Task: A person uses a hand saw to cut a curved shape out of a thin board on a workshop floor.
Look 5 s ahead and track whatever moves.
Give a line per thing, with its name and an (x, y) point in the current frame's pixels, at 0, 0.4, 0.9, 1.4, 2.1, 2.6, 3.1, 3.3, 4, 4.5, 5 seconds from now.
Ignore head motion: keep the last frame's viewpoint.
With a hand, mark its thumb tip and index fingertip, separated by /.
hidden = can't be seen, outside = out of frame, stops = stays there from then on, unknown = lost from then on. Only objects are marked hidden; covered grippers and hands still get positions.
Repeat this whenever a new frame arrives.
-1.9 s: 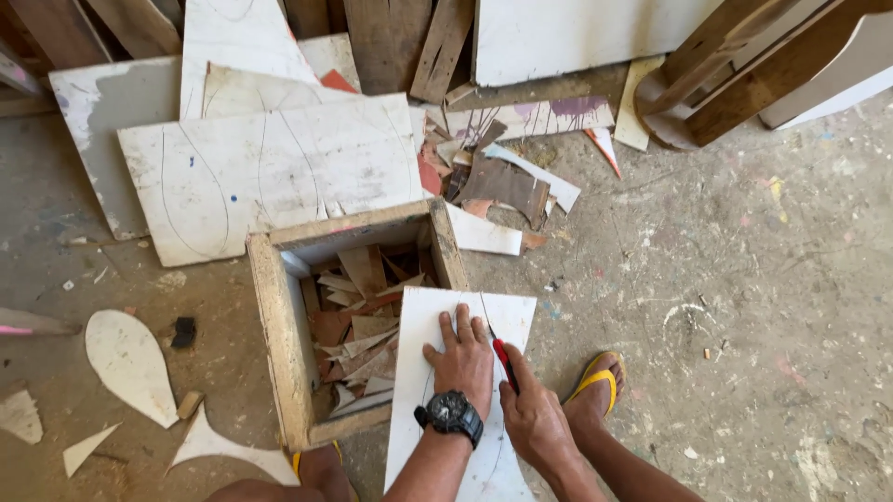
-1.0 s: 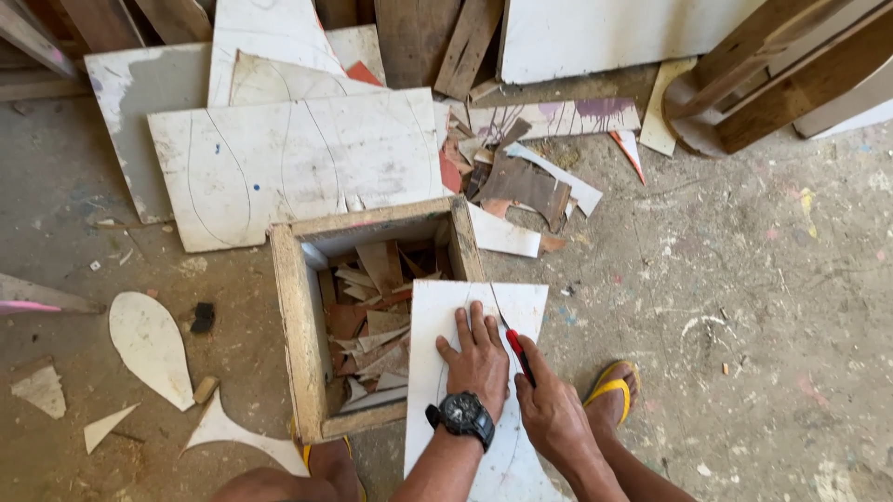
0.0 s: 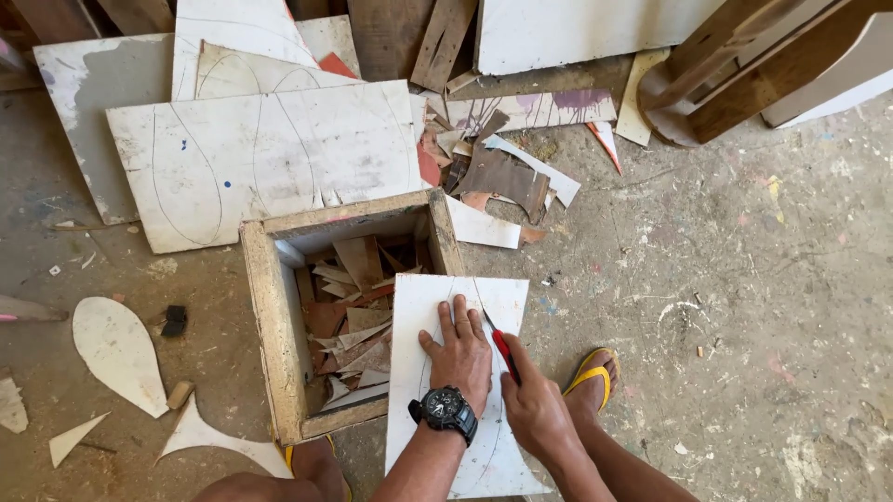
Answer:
red-handled hand saw: (498, 337) (505, 358) (499, 347) (537, 415) (516, 374) (498, 338) (545, 429) (506, 357) (539, 420) (501, 348) (503, 351)
left hand: (468, 354)/(472, 311) (466, 359)/(471, 309) (475, 370)/(471, 310) (475, 374)/(472, 307) (483, 382)/(471, 309) (471, 358)/(472, 308) (481, 377)/(471, 305) (481, 377)/(473, 309) (484, 384)/(473, 308) (484, 380)/(474, 306) (470, 354)/(473, 308)
right hand: (507, 376)/(501, 334) (516, 401)/(510, 352) (513, 390)/(507, 345) (551, 473)/(549, 416) (535, 434)/(527, 379) (508, 379)/(504, 335) (547, 469)/(545, 414) (517, 403)/(513, 356) (550, 465)/(546, 415) (510, 390)/(506, 344) (514, 396)/(512, 351)

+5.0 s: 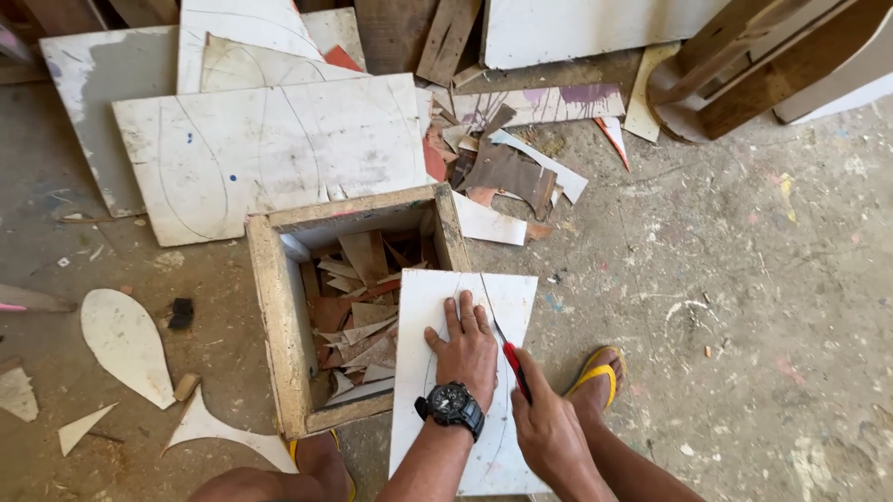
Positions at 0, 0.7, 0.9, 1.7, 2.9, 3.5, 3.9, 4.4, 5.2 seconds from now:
red-handled hand saw: (509, 350) (512, 357) (510, 347) (528, 387) (548, 429) (513, 365) (511, 358) (530, 399) (505, 351)
left hand: (475, 352)/(480, 306) (478, 367)/(480, 308) (489, 378)/(477, 305) (475, 352)/(479, 306) (491, 380)/(482, 306) (495, 385)/(481, 307) (477, 362)/(481, 309) (478, 368)/(481, 307) (473, 353)/(480, 308)
right hand: (520, 396)/(519, 350) (519, 402)/(519, 356) (517, 399)/(519, 355) (541, 441)/(537, 389) (561, 484)/(559, 435) (521, 408)/(524, 363) (517, 397)/(518, 355) (541, 447)/(535, 393) (513, 387)/(513, 350)

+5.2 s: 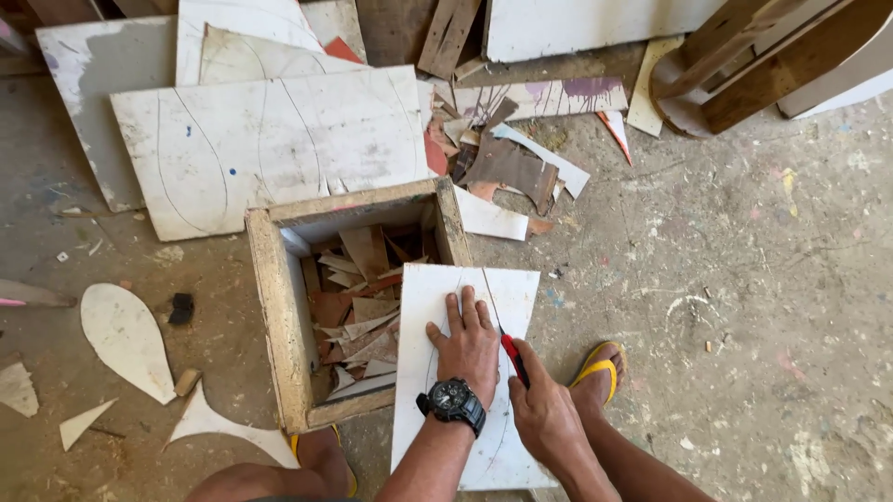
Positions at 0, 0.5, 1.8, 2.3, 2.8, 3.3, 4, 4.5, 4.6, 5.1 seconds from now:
red-handled hand saw: (507, 342) (553, 439) (508, 339) (543, 415) (510, 348) (503, 329) (518, 358) (515, 351) (516, 351) (527, 373)
left hand: (474, 344)/(481, 299) (479, 367)/(481, 305) (476, 344)/(481, 299) (488, 368)/(488, 299) (487, 363)/(477, 297) (478, 342)/(480, 295) (480, 343)/(482, 296) (482, 356)/(483, 294) (476, 338)/(484, 293) (465, 344)/(480, 294)
right hand: (515, 378)/(514, 341) (555, 466)/(553, 411) (515, 379)/(515, 337) (552, 476)/(553, 420) (519, 391)/(520, 345) (510, 367)/(508, 325) (529, 401)/(523, 351) (526, 393)/(525, 349) (524, 394)/(524, 345) (541, 424)/(535, 373)

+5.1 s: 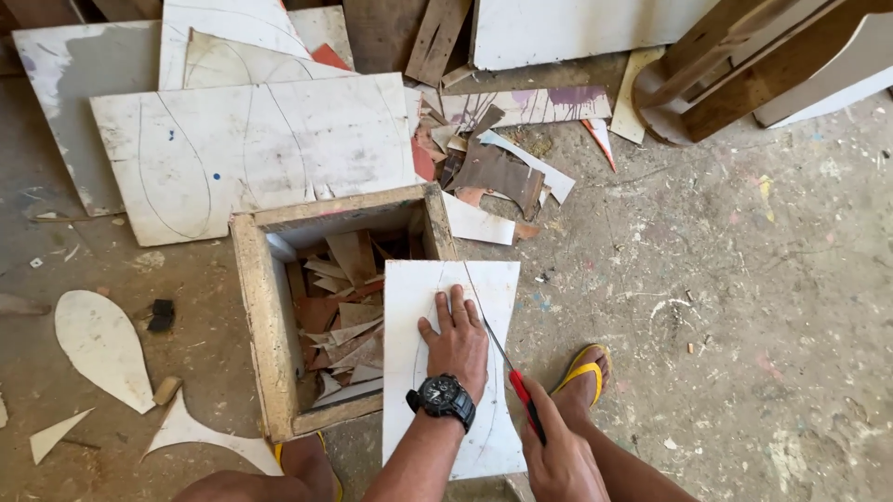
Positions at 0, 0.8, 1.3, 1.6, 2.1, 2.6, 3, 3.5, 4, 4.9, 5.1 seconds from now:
red-handled hand saw: (515, 376) (502, 356) (505, 351) (539, 433) (501, 356) (498, 342) (517, 371) (508, 355) (546, 416) (532, 393) (543, 415)
left hand: (454, 347)/(469, 298) (481, 374)/(470, 296) (462, 344)/(472, 299) (477, 376)/(470, 299) (463, 354)/(470, 298) (466, 333)/(467, 296) (463, 333)/(468, 296) stops
right hand: (528, 427)/(522, 376) (511, 396)/(510, 352) (518, 396)/(513, 349) (556, 500)/(552, 440) (511, 397)/(511, 351) (509, 383)/(504, 338) (528, 414)/(523, 367) (520, 398)/(514, 350) (566, 477)/(556, 421) (552, 449)/(541, 390) (561, 474)/(558, 416)

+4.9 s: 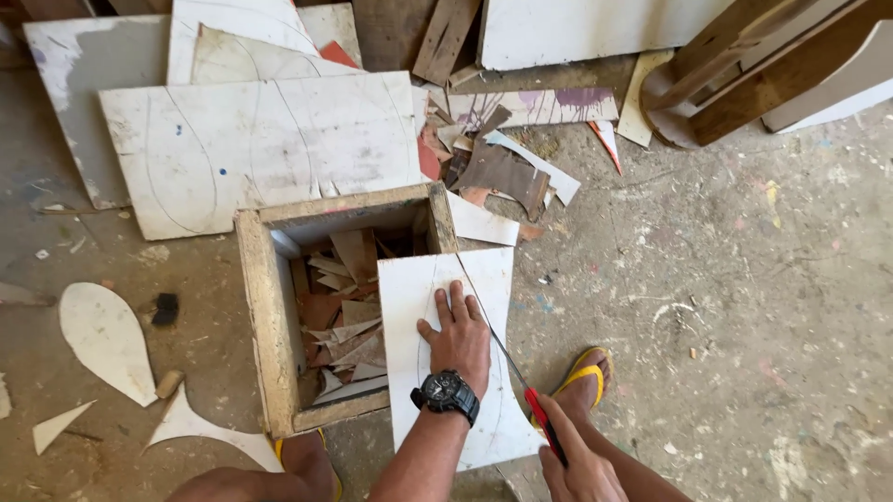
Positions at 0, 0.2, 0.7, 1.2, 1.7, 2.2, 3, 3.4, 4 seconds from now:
red-handled hand saw: (530, 395) (541, 417) (499, 346) (496, 342) (537, 415) (496, 347) (512, 374) (498, 350) (514, 376)
left hand: (459, 336)/(469, 295) (460, 339)/(468, 294) (463, 336)/(467, 295) (462, 336)/(469, 298) (464, 341)/(470, 297) (475, 346)/(470, 296) (464, 342)/(470, 298) (458, 337)/(469, 296) (466, 344)/(473, 301)
right hand: (549, 451)/(539, 392) (558, 476)/(555, 418) (508, 386)/(503, 342) (506, 383)/(500, 337) (551, 474)/(553, 414) (506, 387)/(500, 342) (525, 421)/(520, 373) (507, 393)/(501, 345) (528, 426)/(521, 371)

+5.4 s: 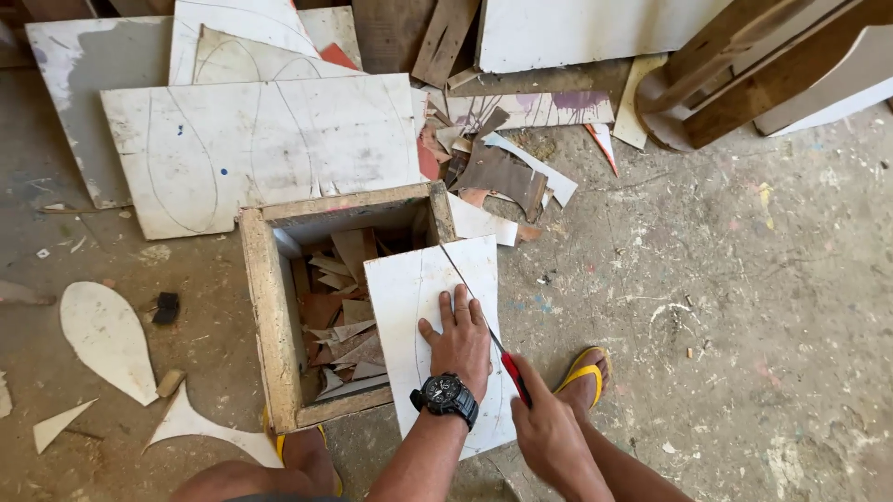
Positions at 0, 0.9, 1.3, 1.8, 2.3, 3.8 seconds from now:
thin white board with drawn curves and a curved edge: (444, 349) (448, 347) (454, 350) (448, 339) (444, 328) (441, 329)
left hand: (476, 351)/(475, 298) (465, 335)/(475, 296) (470, 342)/(480, 300) (473, 343)/(476, 292) (469, 351)/(477, 302) (476, 370)/(479, 305)
right hand: (519, 399)/(510, 355) (508, 380)/(505, 338) (524, 418)/(523, 368) (516, 400)/(514, 353) (517, 390)/(512, 341) (511, 385)/(508, 339)

